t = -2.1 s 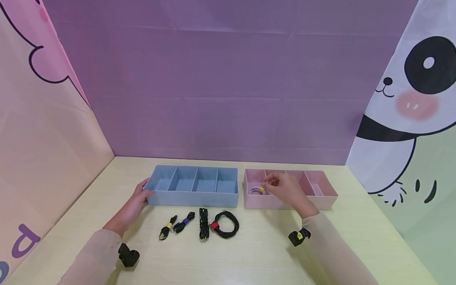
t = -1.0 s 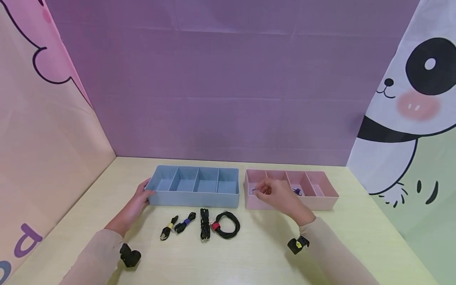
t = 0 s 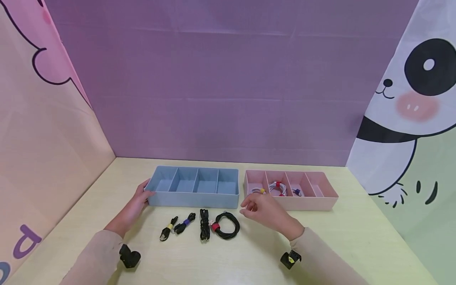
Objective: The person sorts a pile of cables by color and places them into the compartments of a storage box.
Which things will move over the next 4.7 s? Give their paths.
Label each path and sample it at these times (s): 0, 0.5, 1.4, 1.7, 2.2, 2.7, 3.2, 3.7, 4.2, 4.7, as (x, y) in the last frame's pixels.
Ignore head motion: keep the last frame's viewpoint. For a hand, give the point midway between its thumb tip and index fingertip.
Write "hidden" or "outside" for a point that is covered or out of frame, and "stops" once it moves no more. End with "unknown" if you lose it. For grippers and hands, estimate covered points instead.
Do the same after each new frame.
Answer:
coiled black cable with red tie: (226, 226) (226, 226) (225, 225) (227, 230) (227, 230) (229, 226) (229, 219) (229, 210) (230, 201) (232, 191)
right hand: (235, 208) (230, 215) (228, 222) (230, 224) (228, 221) (228, 217) (229, 209) (229, 202) (230, 195) (232, 186)

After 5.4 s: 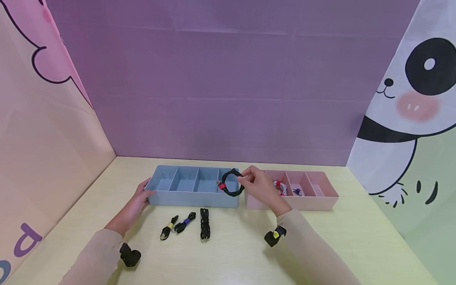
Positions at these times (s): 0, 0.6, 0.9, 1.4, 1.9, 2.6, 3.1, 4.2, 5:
right hand: (233, 177) (232, 175) (232, 174) (231, 172) (230, 177) (227, 183) (225, 186) (216, 197) (206, 214)

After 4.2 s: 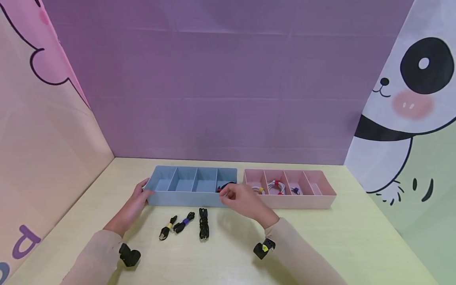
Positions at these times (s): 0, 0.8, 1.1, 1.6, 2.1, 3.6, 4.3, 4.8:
plain black bundled cable: (204, 224) (204, 224) (204, 224) (204, 224) (204, 224) (205, 222) (205, 219) (204, 214)
right hand: (214, 197) (205, 213) (204, 217) (201, 219) (201, 222) (200, 221) (200, 217) (199, 211)

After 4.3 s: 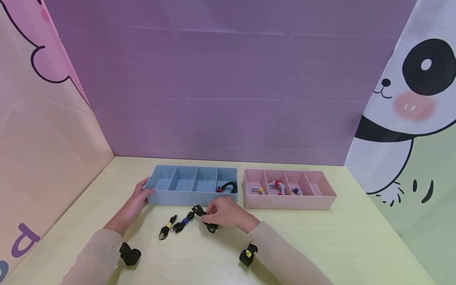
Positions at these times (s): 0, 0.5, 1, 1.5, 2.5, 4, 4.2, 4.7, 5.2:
plain black bundled cable: (204, 219) (204, 214) (205, 209) (207, 199) (207, 184) (206, 177) (207, 177) (205, 186) (205, 186)
right hand: (199, 217) (199, 211) (199, 205) (200, 196) (201, 182) (199, 175) stops

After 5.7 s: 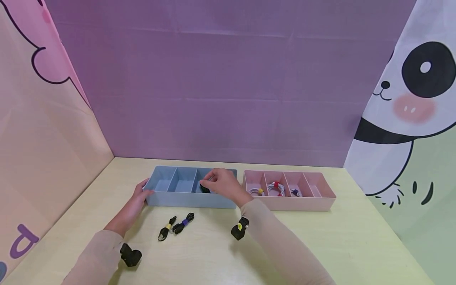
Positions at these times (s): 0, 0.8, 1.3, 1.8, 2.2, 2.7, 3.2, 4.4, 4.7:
black cable with purple tie: (184, 222) (184, 222) (184, 222) (184, 222) (182, 224) (184, 226) (185, 226) (182, 215) (182, 209)
right hand: (197, 182) (189, 193) (180, 204) (173, 215) (174, 222) (178, 227) (180, 228) (177, 217) (177, 211)

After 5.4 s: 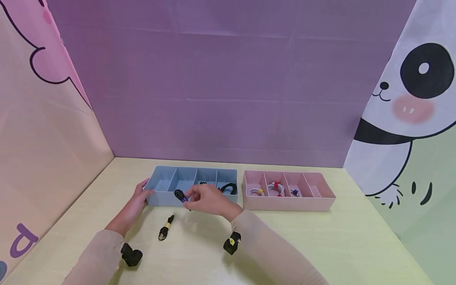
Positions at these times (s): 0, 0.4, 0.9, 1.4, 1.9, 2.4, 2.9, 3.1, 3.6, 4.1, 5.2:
black cable with purple tie: (183, 199) (184, 190) (186, 183) (186, 178) (185, 179) (179, 189) stops
right hand: (180, 201) (180, 193) (181, 186) (181, 180) (179, 181) (177, 179) (177, 182) (177, 183) (176, 189) (172, 195) (161, 214)

